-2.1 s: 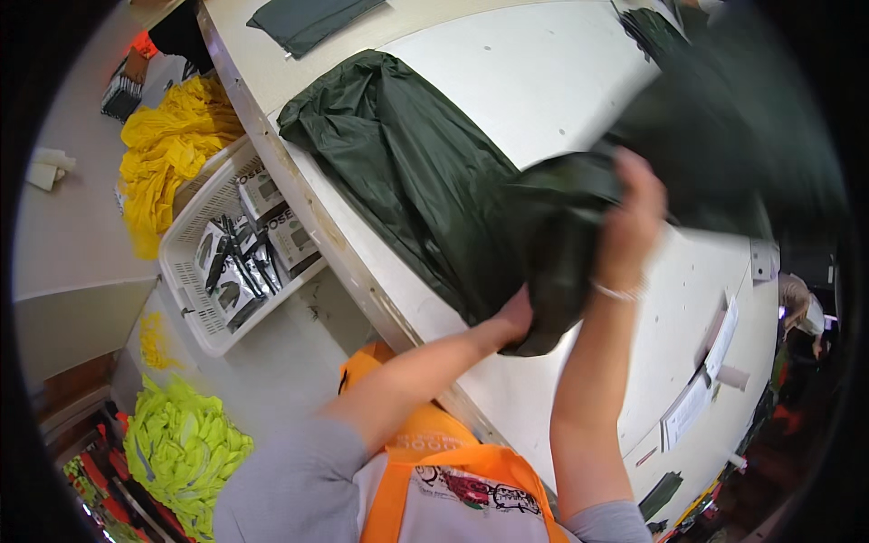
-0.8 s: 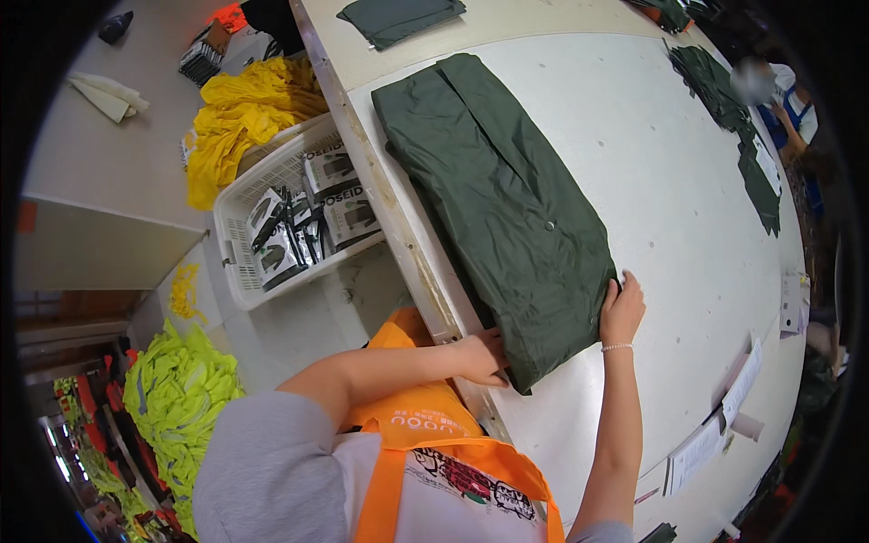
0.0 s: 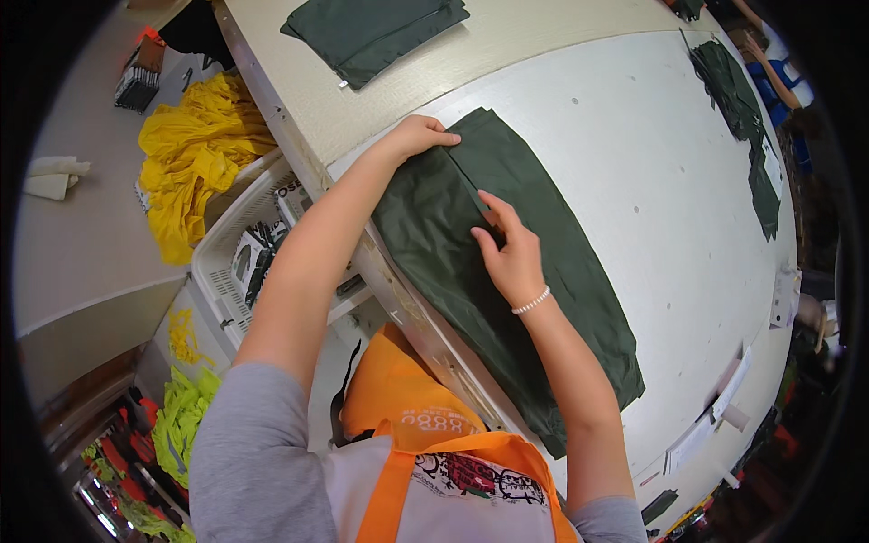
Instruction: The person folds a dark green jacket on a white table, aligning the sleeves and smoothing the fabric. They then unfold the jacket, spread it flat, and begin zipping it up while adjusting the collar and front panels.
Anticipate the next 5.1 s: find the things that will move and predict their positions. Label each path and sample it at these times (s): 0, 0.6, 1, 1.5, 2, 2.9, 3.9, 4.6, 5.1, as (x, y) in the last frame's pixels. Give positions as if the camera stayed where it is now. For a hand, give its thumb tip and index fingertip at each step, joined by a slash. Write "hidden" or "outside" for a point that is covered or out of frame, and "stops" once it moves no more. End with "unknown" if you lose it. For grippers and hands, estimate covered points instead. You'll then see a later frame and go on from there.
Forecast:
dark green jacket: (509, 271) (474, 248) (519, 258) (514, 263) (520, 291) (506, 284) (512, 292) (531, 301) (549, 380)
left hand: (457, 139)/(444, 143) (410, 234)/(391, 225) (452, 200)/(439, 187) (445, 246)/(426, 208) (449, 288)/(454, 292) (436, 242)/(406, 207) unknown
right hand: (481, 232)/(490, 199) (495, 185)/(519, 137) (519, 179)/(549, 164) (544, 165)/(551, 132) (600, 196)/(617, 188) (543, 172)/(557, 200) (565, 312)/(590, 288) (578, 393)/(615, 390) (587, 459)/(623, 427)

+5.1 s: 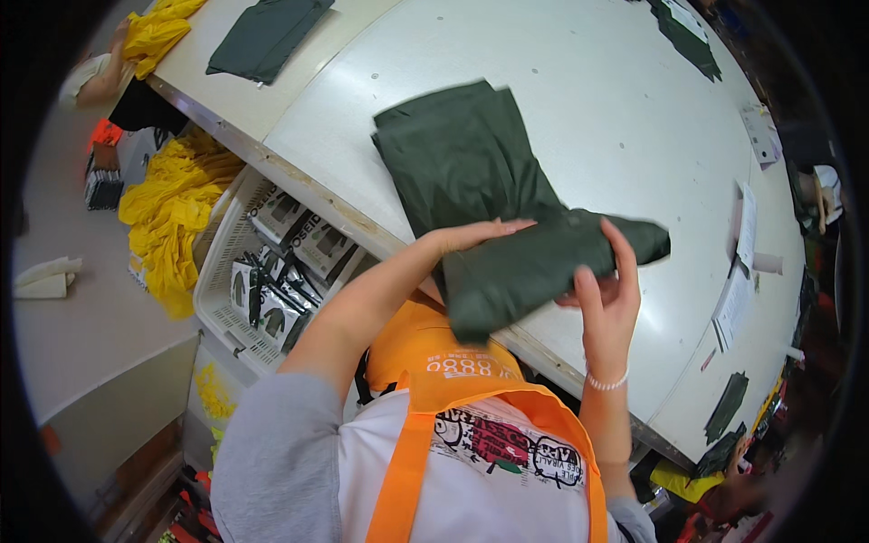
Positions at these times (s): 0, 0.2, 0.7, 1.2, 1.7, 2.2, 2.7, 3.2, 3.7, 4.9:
dark green jacket: (502, 224) (491, 217) (500, 220) (506, 227) (496, 227) (575, 160) (535, 212) (521, 212) (497, 236) (432, 108)
left hand: (518, 234)/(534, 219) (498, 206)/(523, 206) (488, 212)/(504, 224) (476, 189)/(469, 139) (452, 141)/(426, 141) (478, 140)/(489, 104) (475, 228)/(487, 205) (479, 212)/(436, 190) (451, 274)/(410, 238) (338, 73)/(340, 58)
right hand: (573, 269)/(600, 224) (512, 141)/(536, 138) (552, 247)/(559, 261) (553, 212)/(593, 191) (577, 176)/(587, 178) (652, 211)/(660, 192) (562, 243)/(569, 236) (548, 237)/(586, 245) (506, 276)/(578, 253) (439, 164)/(449, 116)

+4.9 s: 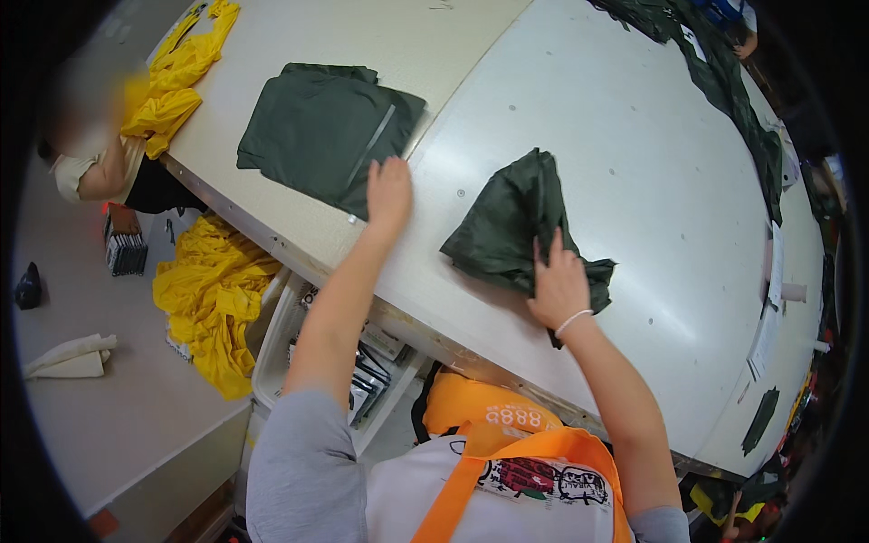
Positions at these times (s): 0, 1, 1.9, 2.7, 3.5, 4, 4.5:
dark green jacket: (523, 233) (649, 413) (605, 343) (585, 396) (616, 374) (587, 339) (576, 341)
green pouch with printed white front: (333, 143) (592, 303) (645, 279) (578, 298) (672, 328) (633, 286) (628, 286)
left hand: (401, 179)/(399, 159) (579, 335)/(577, 328) (578, 302)/(567, 307) (625, 355)/(622, 346) (582, 366)/(620, 353) (569, 348)/(573, 334) (571, 349)/(574, 337)
right hand: (536, 295)/(541, 244) (617, 452)/(642, 428) (600, 374)/(618, 354) (568, 379)/(581, 363) (665, 338)/(666, 328) (626, 341)/(630, 332) (615, 280)/(617, 270)

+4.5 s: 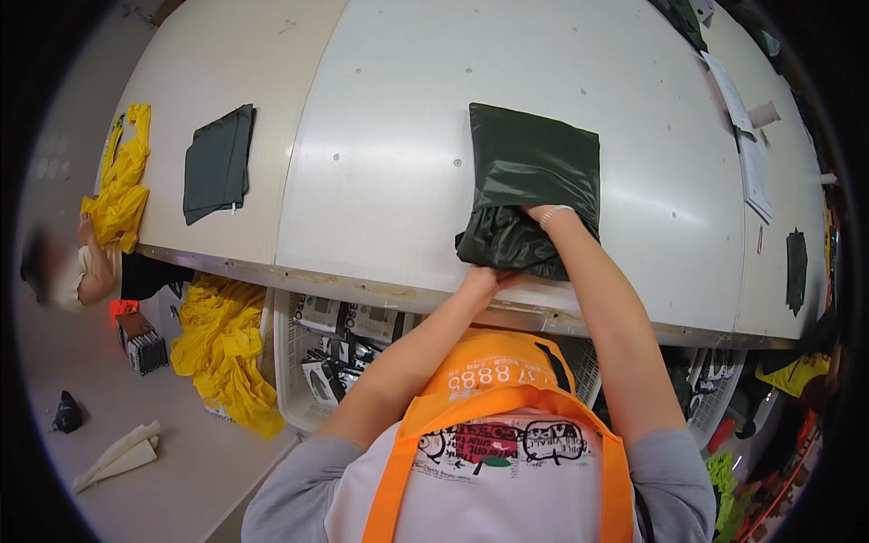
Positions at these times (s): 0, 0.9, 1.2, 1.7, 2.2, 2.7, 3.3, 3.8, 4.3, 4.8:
dark green jacket: (509, 242) (542, 221) (554, 218) (580, 220) (604, 218) (593, 266) (608, 241) (633, 261) (631, 268) (641, 277)
green pouch with printed white front: (535, 163) (545, 163) (563, 164) (575, 169) (574, 164) (566, 204) (580, 208) (602, 222) (588, 248) (602, 259)
left hand: (506, 251)/(508, 239) (512, 257)/(516, 249) (555, 259)/(590, 221) (570, 235)/(607, 206) (584, 220)/(617, 201) (575, 272)/(594, 262) (597, 262)/(619, 242) (593, 292)/(611, 274) (603, 322)/(605, 318) (629, 276)/(647, 249)
right hand: (516, 163)/(518, 153) (547, 261)/(545, 247) (550, 257)/(548, 242) (574, 250)/(571, 257) (580, 247)/(587, 250) (610, 290)/(619, 284) (563, 303)/(563, 303) (605, 301)/(602, 299) (620, 330)/(619, 328) (640, 306)/(646, 305)

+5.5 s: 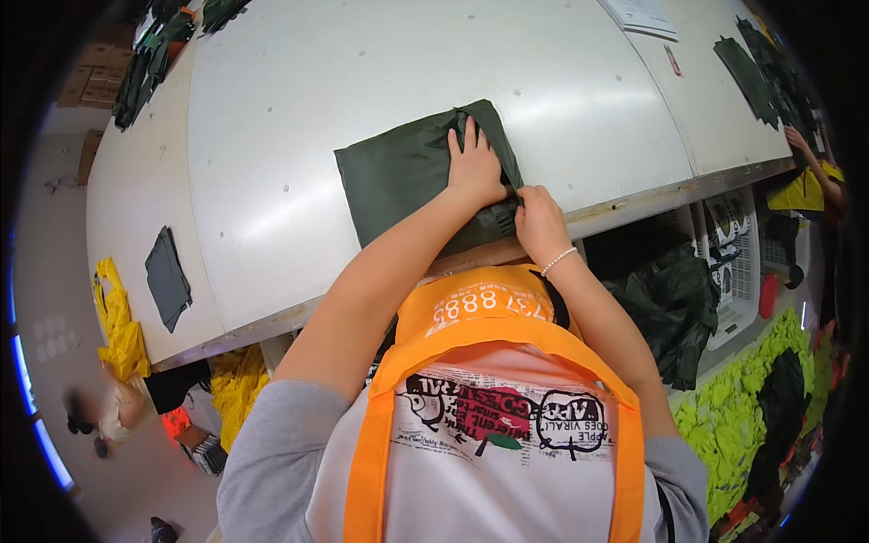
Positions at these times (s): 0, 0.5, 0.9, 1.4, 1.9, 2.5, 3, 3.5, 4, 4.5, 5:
green pouch with printed white front: (424, 187) (423, 185) (429, 187) (436, 194) (444, 198) (455, 218) (470, 217) (455, 206) (440, 190) (465, 153) (376, 317)
left hand: (501, 188)/(483, 142) (507, 216)/(507, 180) (515, 212)/(511, 180) (493, 175)/(491, 142) (480, 160)/(482, 131) (449, 135)/(447, 109) (454, 116)/(454, 116) (453, 111)/(447, 115) (476, 127)/(440, 115) (407, 212)/(361, 194) (363, 415)/(335, 428)
right hand: (523, 207)/(521, 197) (523, 200)/(517, 186) (524, 196)/(520, 185) (522, 182)/(522, 162) (491, 150)/(492, 147) (466, 144)/(464, 136) (463, 112)/(464, 111) (505, 211)/(506, 208) (509, 246)/(510, 237) (512, 190)/(523, 181) (370, 345)/(363, 313)

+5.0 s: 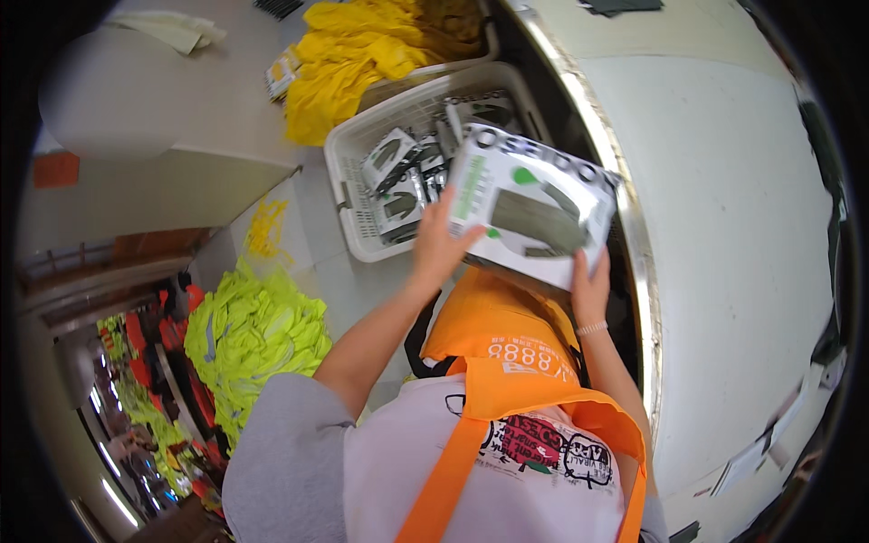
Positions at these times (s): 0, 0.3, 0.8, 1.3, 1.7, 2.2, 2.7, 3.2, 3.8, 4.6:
green pouch with printed white front: (530, 206) (390, 186) (390, 186) hidden hidden hidden hidden hidden hidden hidden
dark green jacket: hidden hidden (533, 475) (540, 497) (534, 484) outside outside outside outside outside
left hand: (479, 231)/(448, 188) (379, 231)/(361, 223) (518, 289)/(521, 272) (654, 425)/(679, 416) (654, 442)/(678, 425) (536, 483)/(553, 469) (651, 523)/(637, 525) outside (570, 501)/(584, 500) (569, 531)/(626, 524)
right hand: (575, 252)/(597, 238) (443, 249)/(457, 237) (540, 390)/(539, 388) (527, 456)/(524, 456) (517, 465)/(517, 465) outside outside (578, 509)/(595, 494) outside/(492, 518) outside

